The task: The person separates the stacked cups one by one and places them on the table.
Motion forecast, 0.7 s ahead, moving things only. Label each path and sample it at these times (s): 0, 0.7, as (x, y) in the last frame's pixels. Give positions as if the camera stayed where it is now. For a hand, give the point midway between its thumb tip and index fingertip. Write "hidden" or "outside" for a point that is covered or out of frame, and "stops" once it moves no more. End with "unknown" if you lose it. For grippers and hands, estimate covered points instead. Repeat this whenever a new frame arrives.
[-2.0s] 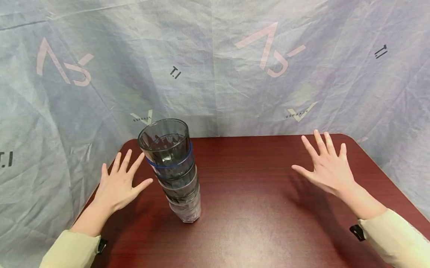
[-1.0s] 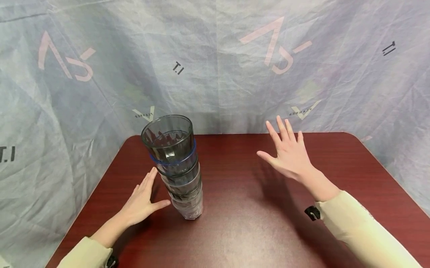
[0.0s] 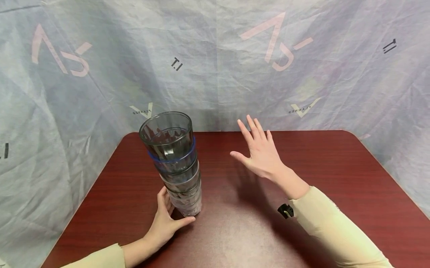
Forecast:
right hand: (235, 137) (218, 123)

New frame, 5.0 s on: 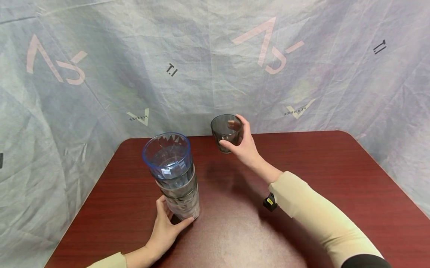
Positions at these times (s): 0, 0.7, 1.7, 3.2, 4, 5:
dark gray faceted cup: (226, 132) (231, 140) (233, 144) stops
right hand: (229, 129) (233, 136) (238, 137) (176, 151) (169, 154) (170, 155)

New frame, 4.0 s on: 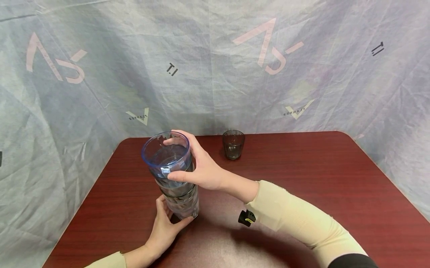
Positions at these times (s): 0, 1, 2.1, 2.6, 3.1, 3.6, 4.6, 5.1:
blue translucent cup: (167, 155) (167, 154) (215, 124) (243, 128) (258, 130) (262, 134) (261, 142) (258, 144)
right hand: (170, 153) (171, 154) (219, 117) (245, 121) (261, 127) (265, 132) (264, 139) (261, 141)

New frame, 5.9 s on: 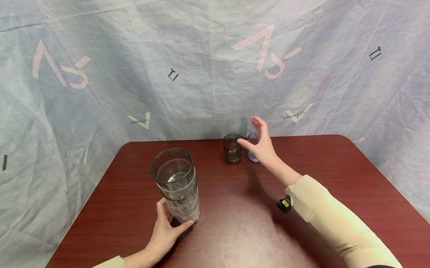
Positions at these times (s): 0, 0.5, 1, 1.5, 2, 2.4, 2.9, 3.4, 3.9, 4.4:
smoky gray cup: (173, 170) (173, 170) (173, 170) (173, 170) (173, 165) (178, 156) (197, 143) (231, 135) (258, 136) (276, 136)
right hand: (247, 128) (193, 157) (175, 169) (174, 170) (174, 166) (180, 156) (198, 139) (233, 130) (261, 133) (279, 134)

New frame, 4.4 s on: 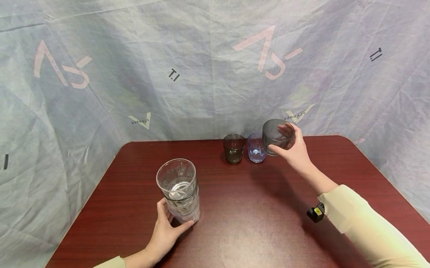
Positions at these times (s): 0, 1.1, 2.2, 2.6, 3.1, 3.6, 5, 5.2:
smoky gray cup: (277, 137) (286, 144) (284, 148) stops
right hand: (279, 135) (289, 141) (290, 137) (271, 132) (228, 142) (191, 165) (179, 180) (178, 180)

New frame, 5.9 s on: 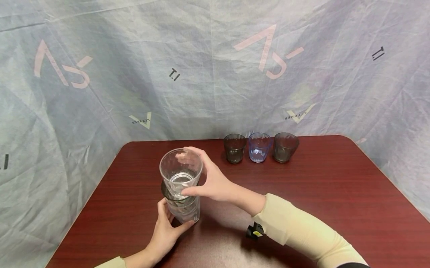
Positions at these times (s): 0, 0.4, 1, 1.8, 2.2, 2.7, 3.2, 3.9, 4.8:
clear faceted cup: (181, 171) (199, 153) (234, 147) (241, 161) (239, 169) stops
right hand: (183, 170) (201, 149) (236, 146) (243, 160) (241, 166) (240, 167) (242, 162) (223, 159) (183, 188)

